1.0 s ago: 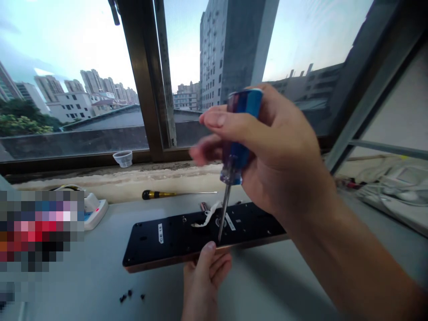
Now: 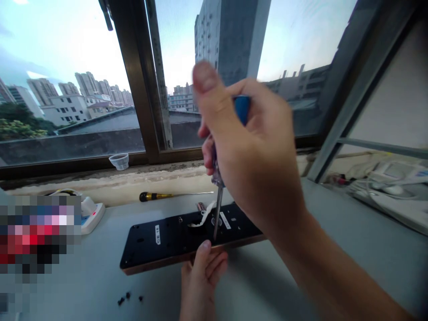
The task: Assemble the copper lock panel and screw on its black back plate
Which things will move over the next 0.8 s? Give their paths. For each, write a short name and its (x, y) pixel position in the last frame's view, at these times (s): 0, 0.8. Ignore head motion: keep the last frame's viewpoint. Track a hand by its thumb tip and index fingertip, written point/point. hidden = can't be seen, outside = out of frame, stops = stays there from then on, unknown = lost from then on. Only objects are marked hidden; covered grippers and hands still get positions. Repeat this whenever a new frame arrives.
right hand: (198, 75)/(210, 122) (220, 79)/(192, 132)

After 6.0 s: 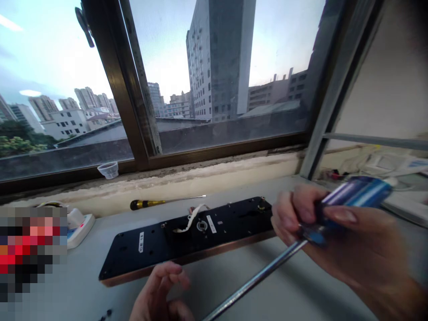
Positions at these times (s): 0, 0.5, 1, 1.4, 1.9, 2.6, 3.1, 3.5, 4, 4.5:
blue-handled screwdriver: (320, 230) (324, 219) (336, 139) (298, 131) (283, 135) (249, 136) (287, 130) (229, 139) (285, 125) (249, 140)
copper lock panel with black back plate: (193, 238) (193, 238) (193, 238) (197, 231) stops
small black screw: hidden (205, 312) (252, 222) (259, 210) (243, 211) (237, 193) (241, 199) (233, 170) (238, 199) (236, 200)
right hand: (329, 213)/(315, 224) (334, 190)/(327, 212) (332, 97)/(351, 117) (289, 85)/(292, 109) (278, 89)/(282, 112) (256, 96)/(239, 122) (331, 86)/(295, 127) (229, 109)/(215, 144) (325, 70)/(298, 105) (241, 91)/(228, 113)

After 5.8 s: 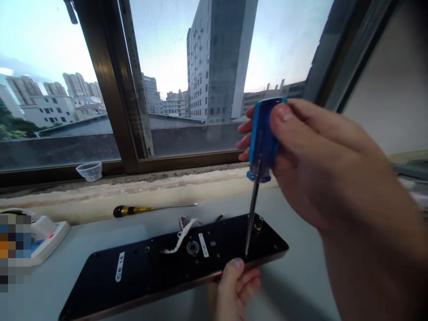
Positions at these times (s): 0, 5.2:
blue-handled screwdriver: (261, 165) (414, 135)
left hand: (236, 256)/(237, 256) (265, 259)/(266, 261)
right hand: (269, 108)/(261, 119) outside

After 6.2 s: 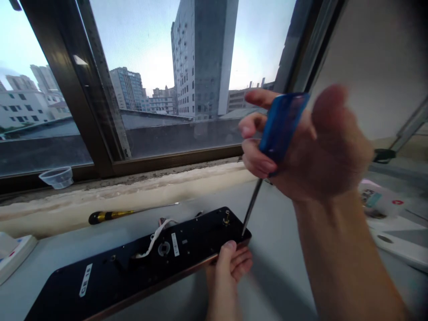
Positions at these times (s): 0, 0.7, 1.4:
right hand: (303, 94)/(252, 108) (357, 27)/(256, 99) (257, 99)/(263, 106)

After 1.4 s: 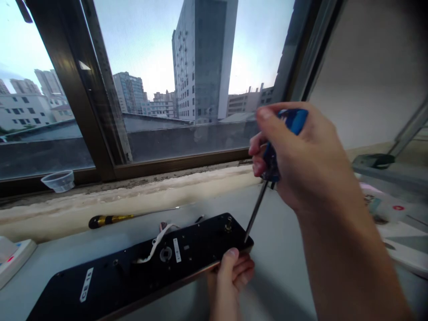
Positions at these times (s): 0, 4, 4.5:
copper lock panel with black back plate: (154, 267) (164, 263) (164, 263)

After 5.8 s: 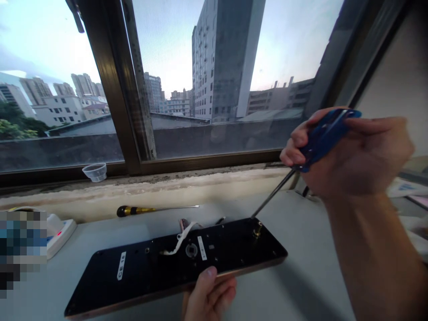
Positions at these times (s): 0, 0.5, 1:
blue-handled screwdriver: (306, 158) (273, 156) (284, 160)
right hand: (340, 116)/(312, 122) (296, 108)/(279, 117) (287, 116)/(310, 113)

